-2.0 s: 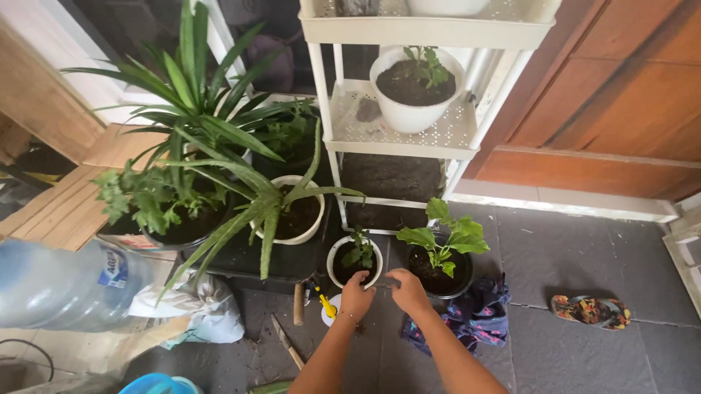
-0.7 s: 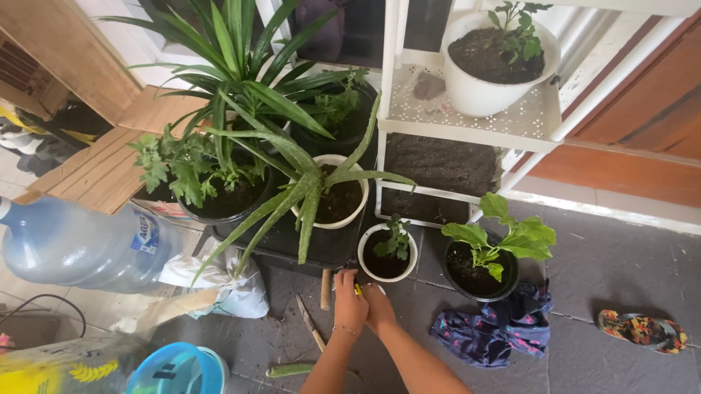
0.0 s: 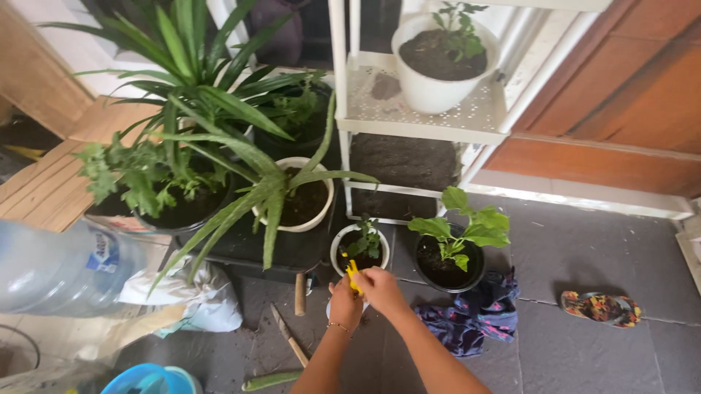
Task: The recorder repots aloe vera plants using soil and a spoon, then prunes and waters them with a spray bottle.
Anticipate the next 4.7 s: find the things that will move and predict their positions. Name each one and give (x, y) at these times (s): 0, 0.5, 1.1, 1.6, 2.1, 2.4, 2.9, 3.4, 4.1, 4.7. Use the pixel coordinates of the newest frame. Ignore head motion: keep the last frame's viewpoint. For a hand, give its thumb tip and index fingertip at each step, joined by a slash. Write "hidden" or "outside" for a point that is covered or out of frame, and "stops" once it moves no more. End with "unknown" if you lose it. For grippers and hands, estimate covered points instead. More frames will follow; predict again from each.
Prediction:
white spray bottle with yellow nozzle: (348, 298) (376, 301) (373, 300) (368, 301) (358, 303) (342, 311) (316, 323) (323, 350) (378, 312) (386, 311)
black pot with broad-leaved plant: (450, 258) (445, 256) (441, 256) (419, 249) (425, 268) stops
left hand: (361, 292)/(357, 276) (387, 295)/(372, 281) (383, 298)/(367, 287) (380, 300)/(364, 293) (369, 295)/(353, 286) (354, 289)/(343, 276) (328, 272)/(319, 255) (318, 304)/(300, 295) (270, 201)/(278, 191) (291, 180)/(295, 177)
right hand: (356, 275)/(357, 279) (426, 275)/(422, 280) (424, 284)/(434, 284) (409, 279)/(410, 276) (375, 275)/(373, 261) (359, 309)/(337, 268) (293, 297)/(307, 219) (281, 276)/(288, 242) (329, 265)/(308, 229) (342, 264)/(319, 218)

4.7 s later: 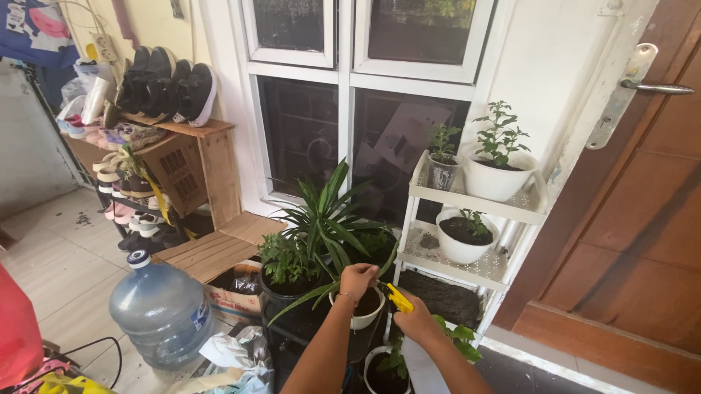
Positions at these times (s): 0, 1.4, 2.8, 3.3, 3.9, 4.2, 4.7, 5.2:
white spray bottle with yellow nozzle: (421, 356) (405, 359) (422, 359) (414, 369) (401, 379) stops
left hand: (375, 268)/(376, 268) (357, 273)/(358, 268) (375, 284)/(373, 271) (378, 287)/(381, 284) (351, 301)/(358, 297) (339, 305)/(348, 297) (328, 304)/(339, 293) (335, 304)/(346, 296)
right hand: (399, 315)/(391, 288) (380, 314)/(371, 296) (401, 312)/(393, 290) (394, 320)/(394, 305) (385, 329)/(387, 312) (375, 334)/(374, 328) (374, 341)/(372, 332) (379, 337)/(375, 327)

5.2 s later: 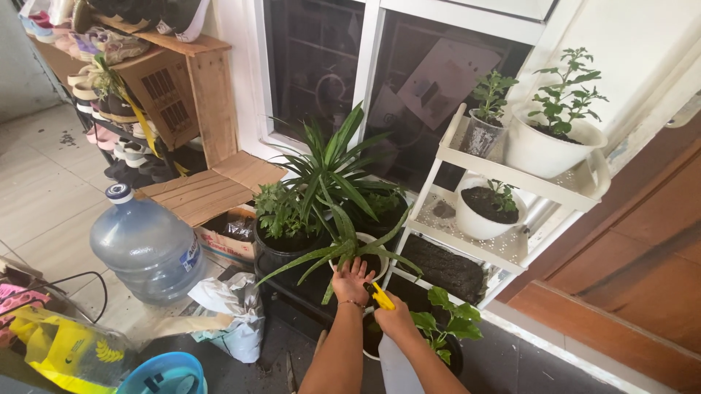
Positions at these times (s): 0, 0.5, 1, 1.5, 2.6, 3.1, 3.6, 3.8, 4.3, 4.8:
white spray bottle with yellow nozzle: (395, 353) (403, 346) (404, 346) (390, 333) (354, 334) (356, 322) (356, 325) (352, 322) (355, 321) (361, 321)
left hand: (335, 266)/(348, 258) (345, 260)/(353, 252) (364, 262)/(376, 267) (399, 318)/(393, 296) (361, 285)/(355, 267) (362, 271)/(356, 263) (366, 278)/(365, 270) (362, 275)/(361, 263) (363, 272)/(362, 263) (370, 275)/(371, 258)
right hand: (380, 310)/(377, 298) (385, 299)/(388, 283) (389, 300)/(388, 287) (376, 273)/(376, 267) (384, 234)/(371, 233) (382, 219)/(367, 219) (378, 219)/(365, 220) (377, 218)/(365, 219) (372, 217)/(365, 217) (365, 217)/(364, 217)

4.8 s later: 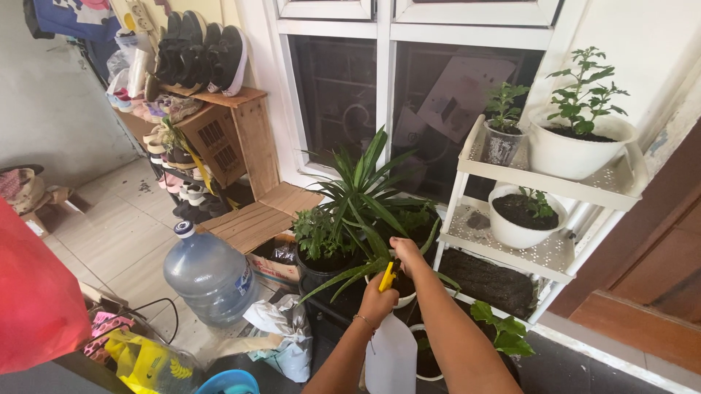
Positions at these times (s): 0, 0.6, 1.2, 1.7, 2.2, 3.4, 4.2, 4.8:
white spray bottle with yellow nozzle: (390, 341) (389, 337) (383, 338) (378, 345) (384, 345) (405, 346) (438, 350) (446, 354)
left hand: (396, 294)/(397, 277) (391, 290)/(391, 269) (388, 290)/(389, 276) (385, 292)/(383, 283) (386, 299)/(384, 290) (399, 285)/(387, 278) (433, 327)/(408, 294) (448, 332)/(401, 297)
right hand: (392, 237)/(392, 237) (395, 235)/(402, 244) (392, 237)/(389, 243) (388, 242)/(387, 243) (388, 254)/(387, 251) (380, 332)/(386, 287) (407, 288)/(412, 288) (396, 274)/(408, 294)

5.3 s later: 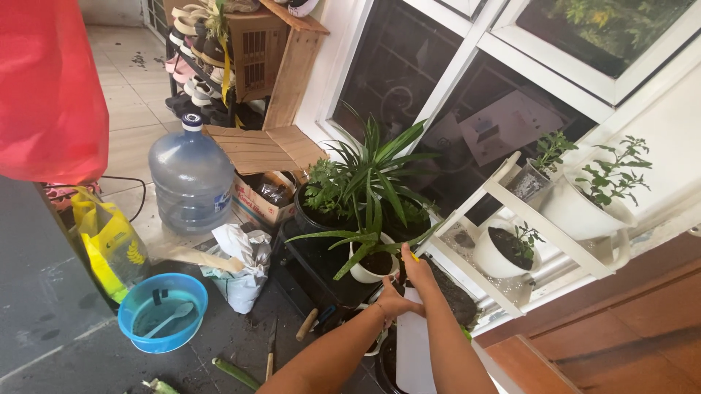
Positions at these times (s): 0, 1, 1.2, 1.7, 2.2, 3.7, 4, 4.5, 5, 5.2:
left hand: (425, 314)/(387, 276) (432, 315)/(404, 286) (432, 314)/(399, 280) (430, 315)/(404, 283) (431, 316)/(401, 283) (431, 318)/(404, 284) (428, 318)/(398, 281) (427, 317)/(397, 282) (373, 240)/(352, 219) (383, 232)/(378, 219)
right hand: (406, 244)/(401, 271) (410, 244)/(406, 272) (413, 243)/(407, 273) (412, 243)/(406, 272) (411, 245)/(405, 273) (415, 245)/(409, 275) (412, 247)/(406, 268) (406, 256)/(404, 273) (415, 255)/(410, 270) (418, 257)/(413, 271)

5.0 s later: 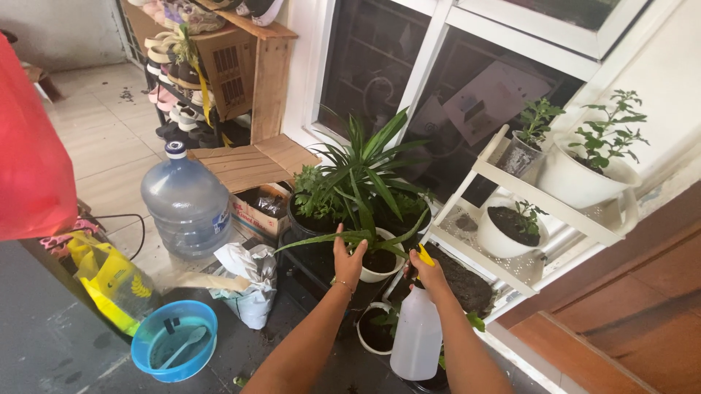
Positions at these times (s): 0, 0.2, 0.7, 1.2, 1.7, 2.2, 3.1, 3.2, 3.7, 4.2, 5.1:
white spray bottle with yellow nozzle: (417, 322) (420, 323) (428, 330) (437, 333) (425, 329) (421, 330) (430, 338) stops
left hand: (365, 240)/(342, 223) (375, 231)/(369, 218) (391, 225)/(395, 221) (414, 229)/(398, 215) (402, 291)/(405, 278) (427, 331)/(407, 295) (437, 335)/(425, 314) stops
right hand: (411, 249)/(408, 264) (414, 251)/(411, 265) (420, 258)/(418, 271) (428, 261)/(424, 277) (415, 259)/(411, 271) (407, 258)/(405, 276) (411, 251)/(410, 278) (410, 252)/(412, 281) stops

